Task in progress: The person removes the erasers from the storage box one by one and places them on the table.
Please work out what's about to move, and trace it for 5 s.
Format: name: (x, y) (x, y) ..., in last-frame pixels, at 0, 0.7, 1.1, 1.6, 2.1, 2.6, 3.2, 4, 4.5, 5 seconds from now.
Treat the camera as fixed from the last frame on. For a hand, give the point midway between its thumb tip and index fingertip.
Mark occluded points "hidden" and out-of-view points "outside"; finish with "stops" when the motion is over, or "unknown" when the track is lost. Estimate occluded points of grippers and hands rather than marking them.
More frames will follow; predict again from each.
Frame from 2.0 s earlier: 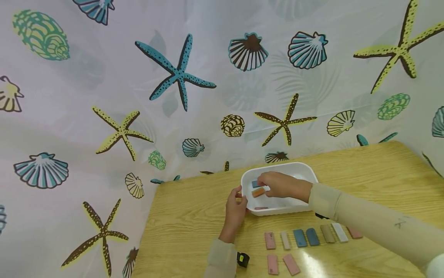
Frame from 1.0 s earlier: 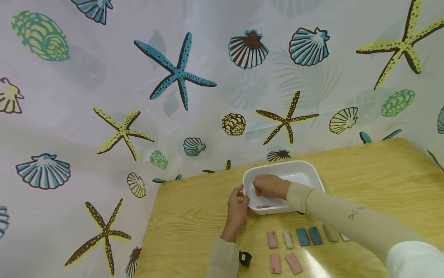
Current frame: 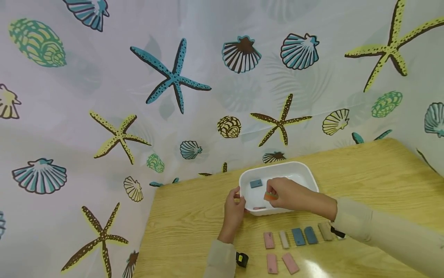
orange and gray eraser: (271, 196) (289, 226) (297, 239) (306, 250) (307, 255) (306, 255) (309, 258) stops
right hand: (269, 196) (286, 222) (295, 236) (303, 247) (303, 253) (302, 254) (284, 195) (256, 179) (256, 182) (256, 183)

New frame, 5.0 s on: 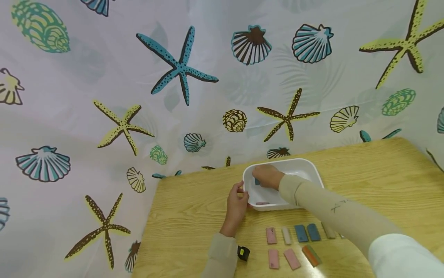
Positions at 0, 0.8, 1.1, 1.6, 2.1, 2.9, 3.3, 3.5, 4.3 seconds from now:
blue eraser: (258, 181) (272, 187) (290, 198) (318, 214) (336, 241) (338, 253) stops
right hand: (260, 179) (270, 185) (287, 194) (312, 211) (328, 238) (329, 250) (321, 220) (308, 197) (291, 193)

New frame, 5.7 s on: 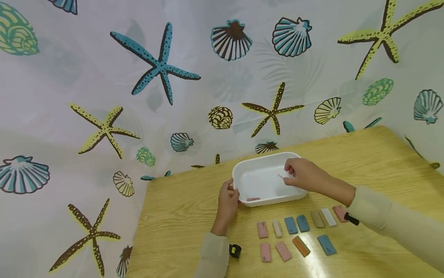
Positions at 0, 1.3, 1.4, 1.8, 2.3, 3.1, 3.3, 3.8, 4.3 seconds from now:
long white eraser: (287, 175) (354, 225) (356, 227) (354, 238) (351, 240) stops
right hand: (284, 174) (343, 215) (345, 217) (344, 226) (340, 228) (302, 170) (281, 169) (252, 186) (248, 192)

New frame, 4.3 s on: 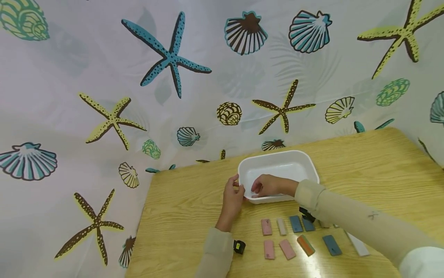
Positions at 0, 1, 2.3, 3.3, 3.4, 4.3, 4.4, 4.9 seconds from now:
pink eraser: (257, 195) (255, 195) (316, 197) (381, 235) (382, 235) (382, 239) stops
left hand: (241, 178) (241, 179) (242, 178) (242, 179) (242, 178) (241, 177) (240, 176) (254, 207)
right hand: (253, 191) (255, 192) (313, 196) (376, 229) (376, 230) (366, 218) (357, 214) (310, 216)

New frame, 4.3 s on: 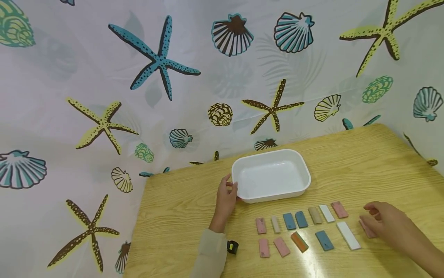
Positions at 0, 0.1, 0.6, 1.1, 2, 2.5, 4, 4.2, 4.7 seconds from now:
pink eraser: (261, 225) (261, 225) (261, 225) (261, 225) (262, 225) (258, 224) hidden hidden (244, 221)
left hand: (234, 176) (233, 175) (248, 204) (254, 220) (258, 220) (255, 219) (270, 221) (269, 221) (266, 221)
right hand: (355, 210) (346, 207) (302, 211) (267, 216) (261, 220) (257, 218) (272, 220) stops

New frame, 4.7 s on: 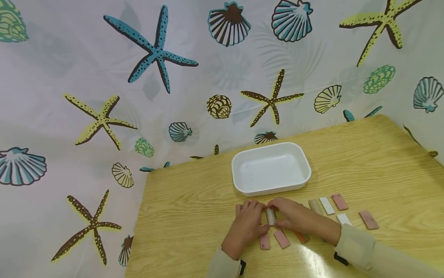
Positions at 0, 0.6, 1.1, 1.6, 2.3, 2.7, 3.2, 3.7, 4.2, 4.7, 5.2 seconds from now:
blue eraser: (289, 213) (289, 213) (289, 213) (289, 213) (289, 213) (287, 213) (279, 212) (279, 211) hidden hidden hidden
left hand: (267, 213) (265, 211) (270, 205) (279, 208) (286, 210) (283, 209) (276, 207) (280, 202) (295, 204) stops
right hand: (269, 212) (266, 211) (282, 198) (293, 205) (287, 209) (285, 209) (279, 207) (290, 196) (299, 202) (297, 205) (295, 206)

